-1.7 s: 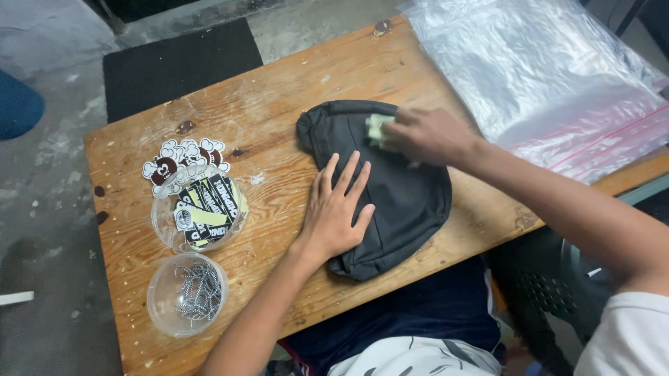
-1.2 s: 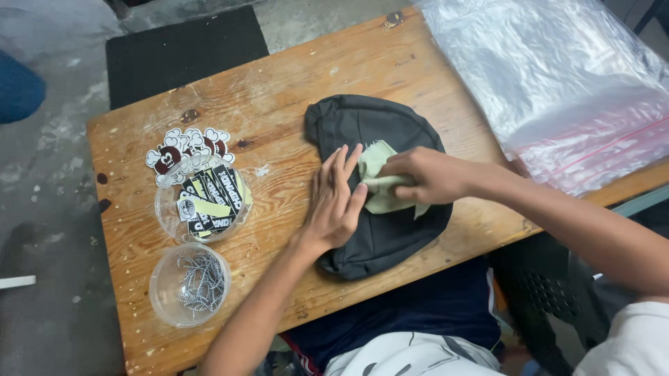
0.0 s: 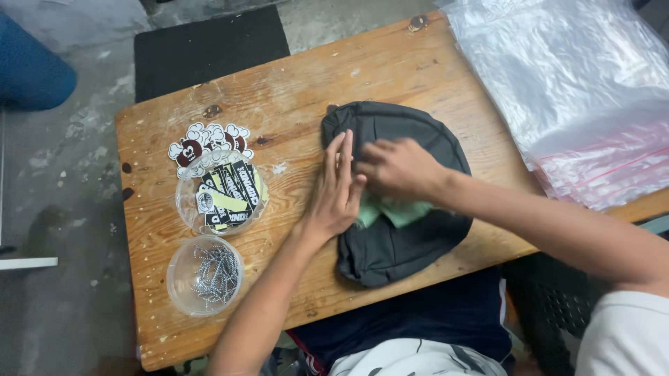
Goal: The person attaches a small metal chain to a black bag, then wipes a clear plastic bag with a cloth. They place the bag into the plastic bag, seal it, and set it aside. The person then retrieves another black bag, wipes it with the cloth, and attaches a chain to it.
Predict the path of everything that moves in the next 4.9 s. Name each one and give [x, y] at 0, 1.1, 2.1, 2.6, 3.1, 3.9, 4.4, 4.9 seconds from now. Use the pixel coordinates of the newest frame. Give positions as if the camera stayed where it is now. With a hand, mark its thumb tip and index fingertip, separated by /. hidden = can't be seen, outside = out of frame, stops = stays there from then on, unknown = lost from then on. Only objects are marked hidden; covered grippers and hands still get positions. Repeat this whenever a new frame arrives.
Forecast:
black fabric bag: [399, 192] [407, 199] [410, 202] [403, 199] [409, 178] [408, 196] [404, 187] [409, 190]
green cloth: [389, 207] [515, 213] [539, 248] [460, 215] [473, 166] [444, 252] [529, 205] [451, 282]
left hand: [362, 175]/[352, 132] [422, 172]/[422, 160] [433, 129]/[440, 128] [383, 200]/[396, 169] [380, 198]/[388, 168] [389, 206]/[394, 169] [463, 247]/[450, 229] [452, 222]/[437, 232]
right hand: [364, 180]/[368, 172] [524, 205]/[506, 179] [535, 233]/[504, 229] [442, 253]/[435, 231] [467, 157]/[469, 138] [460, 267]/[444, 233] [540, 201]/[549, 166] [453, 289]/[445, 271]

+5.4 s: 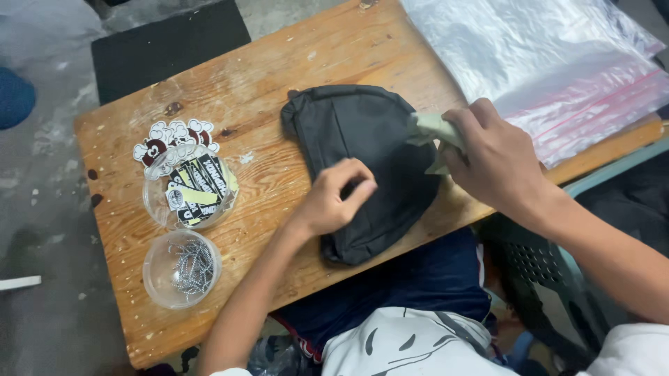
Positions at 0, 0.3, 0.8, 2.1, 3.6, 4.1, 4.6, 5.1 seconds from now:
black fabric bag: [368, 169] [368, 168] [370, 171] [383, 153] [378, 161] stops
green cloth: [437, 138] [366, 197] [366, 109] [446, 166] hidden hidden hidden hidden
skull and crossbones tag: [153, 151] [153, 151] [153, 151] [153, 151] [153, 151] [153, 151] [154, 156] [109, 139]
left hand: [372, 183]/[373, 187] [317, 174]/[329, 157] [318, 171]/[299, 141] [373, 190]/[376, 162] [84, 294]/[124, 238] [145, 252]/[137, 233] [185, 238]/[186, 224] [118, 236]/[102, 213]
right hand: [450, 154]/[447, 117] [353, 235]/[333, 220] [352, 148]/[343, 127] [425, 158]/[430, 150] [197, 258]/[199, 254] [126, 181]/[123, 173] [149, 168]/[140, 136] [107, 125]/[121, 124]

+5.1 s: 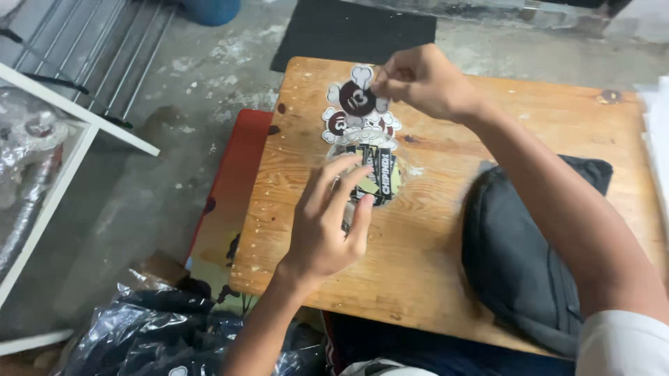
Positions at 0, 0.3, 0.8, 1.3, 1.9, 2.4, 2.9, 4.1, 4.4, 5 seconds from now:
skull and crossbones tag: [358, 98] [486, 223] [629, 283] [590, 269] [585, 276] [587, 280] [581, 276] [575, 289] [558, 293] [589, 302]
small metal ball chain: hidden hidden outside [624, 268] [619, 278] [620, 282] [614, 278] [602, 291] [597, 303] [612, 301]
left hand: [368, 193]/[369, 168] [504, 223]/[503, 208] [665, 286]/[643, 290] [608, 269]/[605, 268] [604, 275]/[602, 275] [607, 279]/[604, 278] [597, 274]/[593, 274] [595, 290]/[607, 274] [569, 297]/[587, 269] [602, 285]/[635, 290]
right hand: [371, 88]/[378, 93] [512, 223]/[504, 221] outside [640, 270]/[620, 271] [622, 278]/[610, 271] [625, 283]/[612, 277] [624, 280]/[611, 270] [625, 292]/[623, 289] [624, 306]/[616, 299] [624, 308]/[623, 312]

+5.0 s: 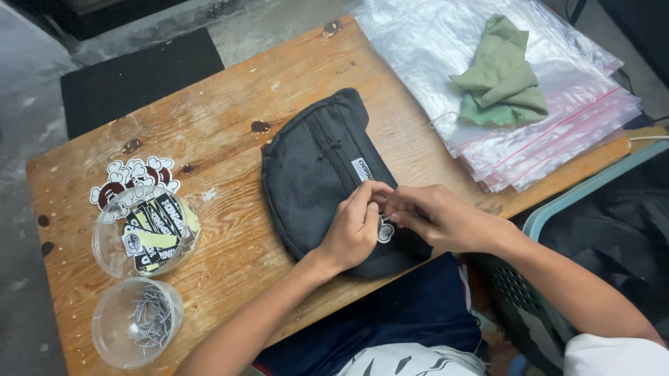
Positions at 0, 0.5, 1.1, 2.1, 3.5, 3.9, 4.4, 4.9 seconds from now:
small metal ball chain: [384, 212] [383, 211] [395, 213] [415, 212] [411, 205] [407, 203] [412, 204] [411, 212]
left hand: [373, 202]/[393, 191] [389, 210]/[396, 202] [391, 208]/[395, 210] [410, 214]/[413, 212] [405, 211]/[412, 210] [405, 207]/[415, 204] [405, 206]/[410, 204] [409, 212]/[410, 213]
right hand: [391, 213]/[392, 216] [393, 211]/[392, 206] [407, 238]/[411, 229] [424, 199]/[418, 195] [416, 197]/[409, 195] [413, 198]/[408, 197] [421, 195]/[421, 189] [419, 194]/[424, 190]

